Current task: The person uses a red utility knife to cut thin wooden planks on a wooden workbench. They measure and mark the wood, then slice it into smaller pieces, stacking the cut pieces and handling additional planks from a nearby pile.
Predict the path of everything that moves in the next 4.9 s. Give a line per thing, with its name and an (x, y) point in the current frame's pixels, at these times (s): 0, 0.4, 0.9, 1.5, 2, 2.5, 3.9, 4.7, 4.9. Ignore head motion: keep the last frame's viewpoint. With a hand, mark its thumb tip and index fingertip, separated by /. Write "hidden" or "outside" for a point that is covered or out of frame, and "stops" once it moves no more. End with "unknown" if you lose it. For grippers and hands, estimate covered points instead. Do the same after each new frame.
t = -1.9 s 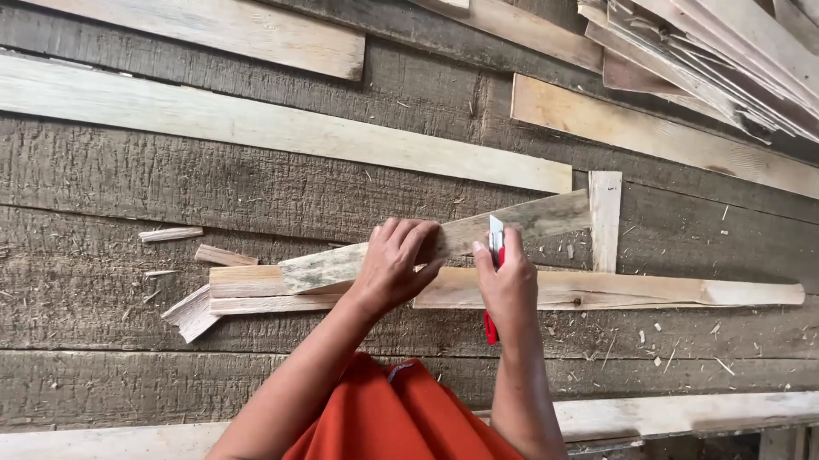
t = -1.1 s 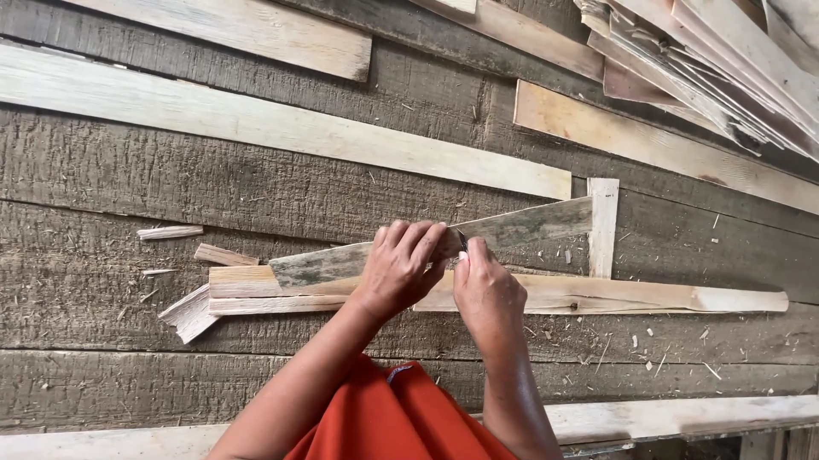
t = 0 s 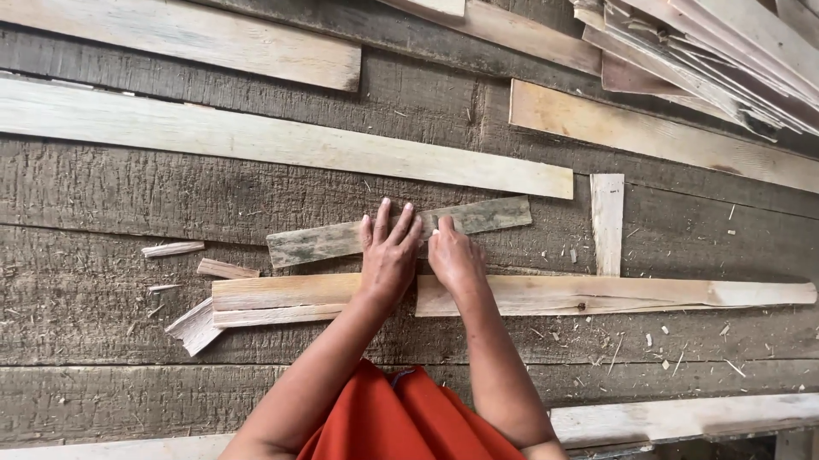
red utility knife: (448, 265) (453, 284) (460, 311) hidden hidden (456, 284) (468, 343) hidden hidden
gray-green stained wooden strip: (399, 231) (401, 232) (400, 232) (401, 232) (399, 232) (400, 233) (435, 336) (515, 318) (521, 314)
left hand: (419, 245)/(419, 222) (419, 246)/(420, 222) (419, 246)/(420, 221) (418, 245)/(416, 214) (417, 246)/(416, 216) (417, 249)/(417, 216) (444, 326)/(450, 302) (477, 349)/(501, 303) (482, 338)/(503, 303)
right hand: (433, 238)/(438, 239) (434, 244)/(439, 243) (437, 258)/(441, 255) (435, 234)/(436, 235) (431, 232)/(436, 234) (431, 239)/(437, 241) (469, 363)/(474, 336) (524, 334)/(525, 301) (528, 329)/(527, 295)

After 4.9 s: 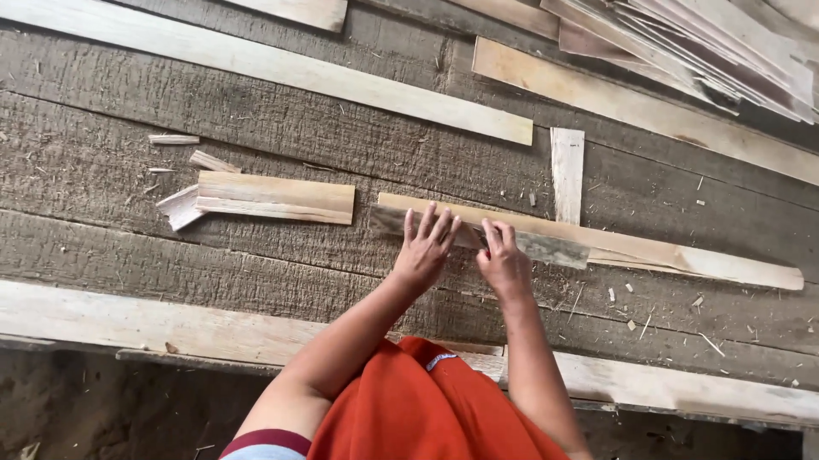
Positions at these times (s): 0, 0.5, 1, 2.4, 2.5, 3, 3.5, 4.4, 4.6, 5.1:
left hand: (439, 259)/(458, 223) (440, 249)/(446, 215) (437, 249)/(445, 215) (478, 245)/(452, 219) (477, 243)/(450, 219) (465, 237)/(462, 219) (484, 244)/(476, 226) (490, 241)/(485, 222) stops
right hand: (484, 255)/(483, 221) (456, 246)/(451, 219) (456, 249)/(455, 219) (524, 269)/(531, 255) (535, 264)/(540, 249) (529, 258)/(539, 242) (528, 247)/(525, 242) (508, 236)/(509, 241) stops

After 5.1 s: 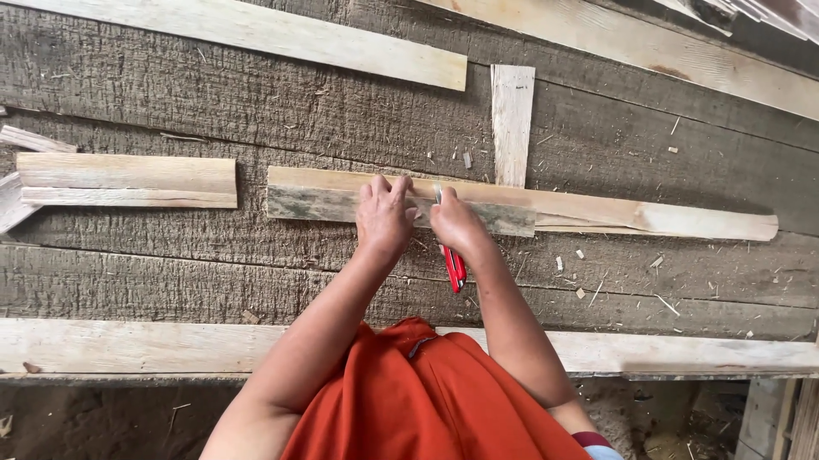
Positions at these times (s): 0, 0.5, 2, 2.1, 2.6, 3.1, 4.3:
red utility knife: (449, 245) (448, 260) (439, 285) (439, 290) (440, 295) (435, 270) (437, 289)
gray-green stained wooden strip: (401, 211) (400, 210) (412, 218) (414, 222) (418, 222) (414, 220) (412, 217)
right hand: (433, 214)/(437, 214) (431, 229)/(438, 228) (423, 270)/(432, 242) (422, 274)/(430, 242) (422, 275)/(431, 241) (419, 274)/(429, 245) (414, 278)/(426, 242)

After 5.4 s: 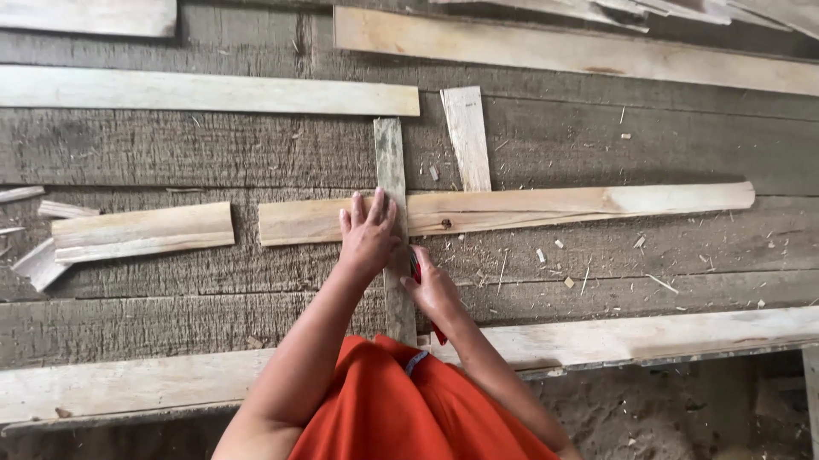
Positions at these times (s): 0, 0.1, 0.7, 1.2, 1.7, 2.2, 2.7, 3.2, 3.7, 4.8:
red utility knife: (425, 291) (425, 292) (436, 246) (423, 243) (425, 260) (419, 263) (414, 266) (419, 249) (426, 273) (420, 247)
left hand: (398, 246)/(394, 208) (398, 247)/(395, 207) (397, 250)/(394, 209) (389, 246)/(394, 209) (381, 247)/(395, 206) (386, 238)/(395, 206) stops
right hand: (401, 284)/(407, 253) (401, 284)/(407, 253) (426, 221)/(427, 221) (410, 217)/(414, 217) (409, 220)/(413, 214) (413, 262)/(417, 256) (413, 279)/(416, 279) (408, 215)/(412, 216) (409, 238)/(414, 236) (405, 215)/(413, 216)

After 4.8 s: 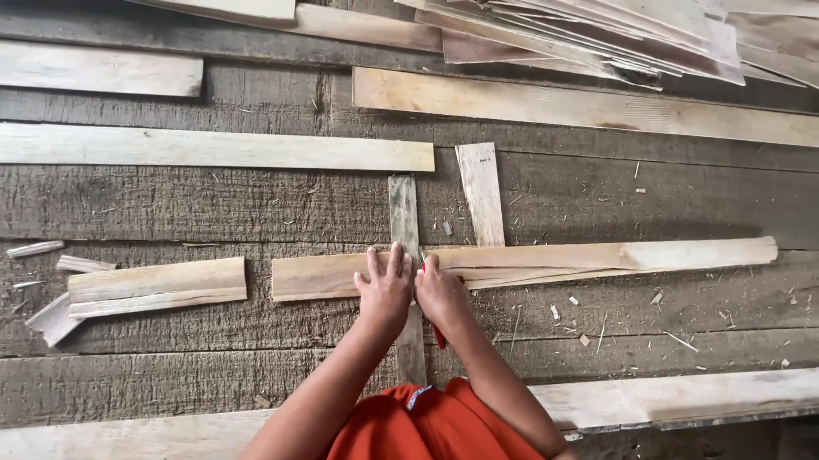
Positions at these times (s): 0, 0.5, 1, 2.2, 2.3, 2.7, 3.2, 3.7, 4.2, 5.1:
red utility knife: (433, 307) (436, 320) (424, 301) (435, 307) (437, 307) (437, 319) (425, 307) (426, 322) (432, 332) (443, 350)
gray-green stained wooden strip: (407, 277) (406, 278) (407, 276) (409, 276) (409, 277) (408, 275) (408, 274) (410, 280) (409, 286) (468, 272)
left hand: (397, 295)/(406, 263) (395, 295)/(407, 264) (397, 293)/(407, 261) (401, 289)/(409, 264) (399, 289)/(409, 263) (399, 290)/(409, 264) (397, 293)/(406, 263) (385, 299)/(410, 256) (399, 293)/(407, 256) (388, 302)/(381, 294)
right hand: (418, 274)/(426, 273) (420, 285)/(424, 284) (421, 320)/(426, 315) (421, 274)/(427, 272) (418, 273)/(426, 273) (423, 284)/(426, 280) (419, 321)/(429, 313) (426, 334)/(435, 320) (401, 326)/(419, 297) (445, 285)/(433, 267)

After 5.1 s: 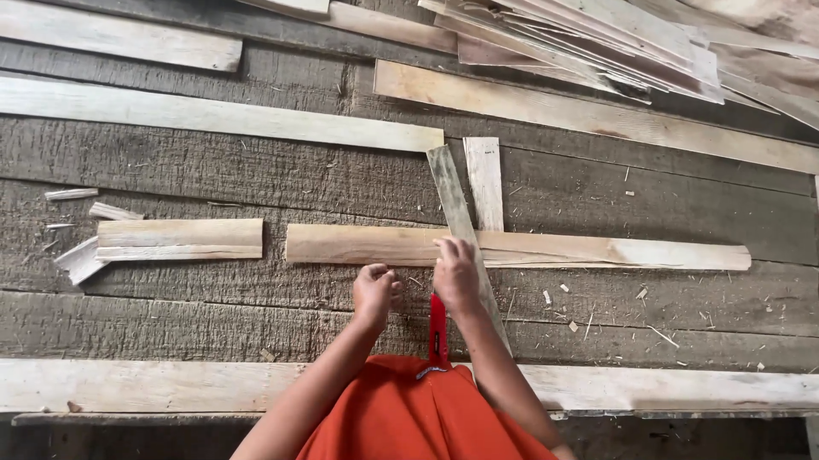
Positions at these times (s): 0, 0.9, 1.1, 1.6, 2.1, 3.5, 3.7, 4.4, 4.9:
red utility knife: (438, 328) (438, 328) (438, 328) (438, 328) (438, 328) (438, 328) (439, 323) (430, 252) (423, 249)
long cracked tan plank: (520, 249) (512, 247) (512, 247) (514, 244) (516, 244) (584, 251) stops
left hand: (390, 273)/(383, 268) (377, 242)/(371, 252) (383, 240)/(377, 253) (386, 239)/(380, 257) (391, 238)/(387, 257) (369, 242)/(371, 260) (388, 253)/(394, 279) (406, 252)/(401, 223) (407, 256)/(402, 222)
right hand: (444, 261)/(435, 243) (441, 257)/(433, 238) (434, 249)/(430, 235) (432, 252)/(427, 229) (431, 254)/(426, 229) (434, 255)/(437, 238) (436, 277)/(446, 276) (425, 254)/(431, 252) (418, 258)/(424, 255)

